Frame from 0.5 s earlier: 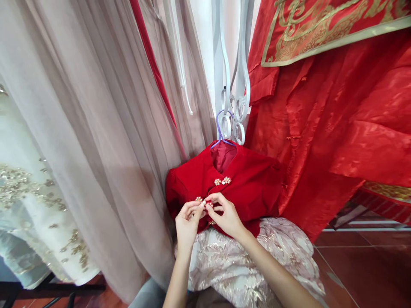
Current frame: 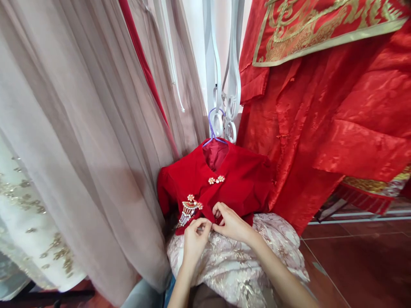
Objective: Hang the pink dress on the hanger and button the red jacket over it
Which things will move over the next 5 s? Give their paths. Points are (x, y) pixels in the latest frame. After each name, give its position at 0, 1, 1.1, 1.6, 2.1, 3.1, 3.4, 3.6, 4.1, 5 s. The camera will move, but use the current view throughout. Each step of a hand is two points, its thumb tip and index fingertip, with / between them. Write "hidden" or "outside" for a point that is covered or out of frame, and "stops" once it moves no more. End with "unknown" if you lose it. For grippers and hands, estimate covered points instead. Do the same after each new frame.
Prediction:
left hand: (210, 222)/(212, 227) (199, 227)/(199, 225) (200, 229)/(201, 227) (203, 228)/(201, 226) (204, 224)/(202, 220) (203, 222)/(203, 221) (186, 217)/(184, 215) (160, 218)/(162, 217) (204, 226)/(202, 221) (204, 223)/(202, 221)
right hand: (215, 228)/(214, 218) (208, 230)/(207, 227) (207, 230)/(206, 228) (205, 224)/(204, 222) (208, 219)/(203, 217) (206, 219)/(204, 218) (215, 224)/(209, 215) (225, 202)/(222, 199) (209, 222)/(206, 219) (207, 222)/(206, 221)

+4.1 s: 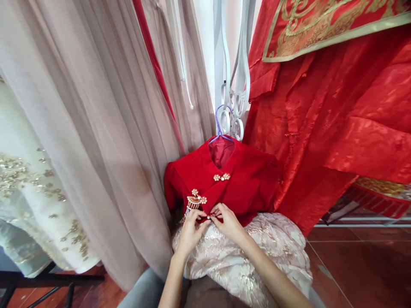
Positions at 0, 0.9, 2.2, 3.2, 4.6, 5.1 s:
red velvet jacket: (222, 183) (222, 184) (221, 184) (227, 184) (226, 164) (221, 163)
left hand: (209, 221)/(207, 217) (209, 218)/(207, 216) (201, 198)/(199, 196) (226, 181)/(224, 177) (184, 181)/(177, 162) unknown
right hand: (214, 218)/(211, 215) (212, 217)/(211, 216) (223, 230)/(220, 230) (243, 245)/(239, 242) (244, 172)/(257, 159) (257, 149)/(259, 161)

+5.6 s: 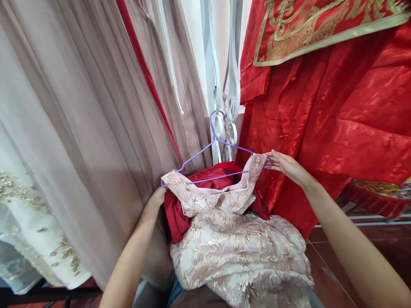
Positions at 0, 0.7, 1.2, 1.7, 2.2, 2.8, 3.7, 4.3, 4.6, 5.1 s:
red velvet jacket: (201, 185) (174, 218) stops
right hand: (270, 151)/(262, 158) (255, 158)/(255, 159) (282, 175)/(282, 175) (282, 180)/(281, 180) (287, 170)/(287, 172) (289, 173)/(290, 174) (293, 174)/(294, 175) stops

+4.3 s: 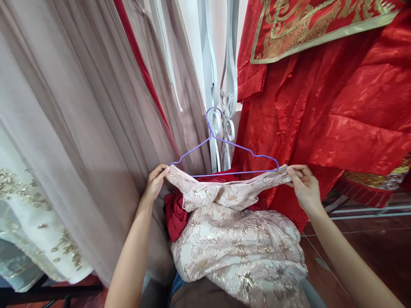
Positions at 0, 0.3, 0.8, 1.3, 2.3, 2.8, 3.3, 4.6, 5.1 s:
red velvet jacket: (175, 213) (175, 213) (175, 213) (175, 213) (175, 213) (176, 216) (167, 198) (211, 160) (215, 164)
pink brocade dress: (230, 234) (230, 234) (230, 235) (229, 233) (228, 231) (230, 254) stops
left hand: (170, 169)/(169, 170) (170, 170)/(169, 170) (170, 170)/(169, 170) (169, 170)/(169, 171) (182, 159)/(181, 159) unknown
right hand: (288, 169)/(289, 171) (289, 170)/(290, 171) (288, 169)/(289, 170) (251, 153)/(250, 153) (253, 153)/(251, 154) (243, 199)/(244, 186) (249, 190)/(245, 186) (266, 142)/(265, 139) (251, 175)/(249, 169)

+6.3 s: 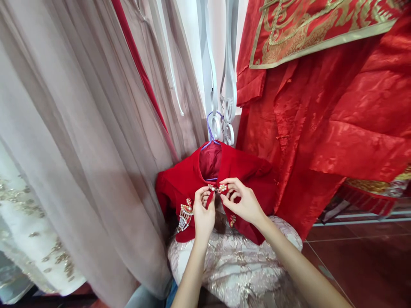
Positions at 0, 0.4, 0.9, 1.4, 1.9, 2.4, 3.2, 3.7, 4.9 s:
left hand: (213, 193)/(209, 188) (214, 193)/(211, 190) (215, 192)/(214, 187) (216, 192)/(215, 187) (217, 192)/(217, 188) (217, 190)/(218, 188) (202, 188)/(212, 193) (212, 205)/(225, 204) (194, 210)/(192, 208)
right hand: (222, 196)/(221, 185) (222, 192)/(218, 187) (221, 188)/(217, 183) (222, 189)/(217, 184) (222, 187)/(217, 181) (223, 186)/(218, 182) (222, 206)/(229, 189) (230, 203)/(237, 198) (202, 213)/(199, 211)

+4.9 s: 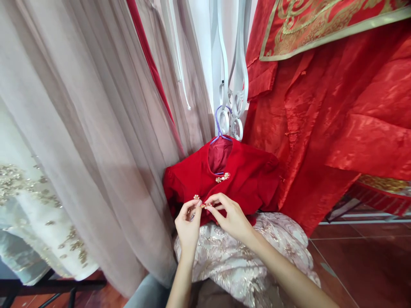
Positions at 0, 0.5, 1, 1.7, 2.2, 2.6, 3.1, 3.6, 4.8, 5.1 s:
left hand: (201, 204)/(199, 203) (199, 205)/(197, 200) (201, 206)/(201, 201) (207, 216)/(205, 213) (207, 219)/(202, 211) (210, 222)/(187, 213) (203, 219)/(191, 210) (204, 219)/(196, 215) (209, 223)/(205, 218) (209, 222)/(205, 218)
right hand: (210, 208)/(207, 205) (205, 204)/(201, 204) (205, 202)/(203, 199) (217, 208)/(215, 208) (216, 219)/(218, 213) (222, 221)/(223, 216) (218, 223)/(228, 221) (214, 222)/(218, 219) (210, 217)/(210, 216) (212, 219)/(205, 216)

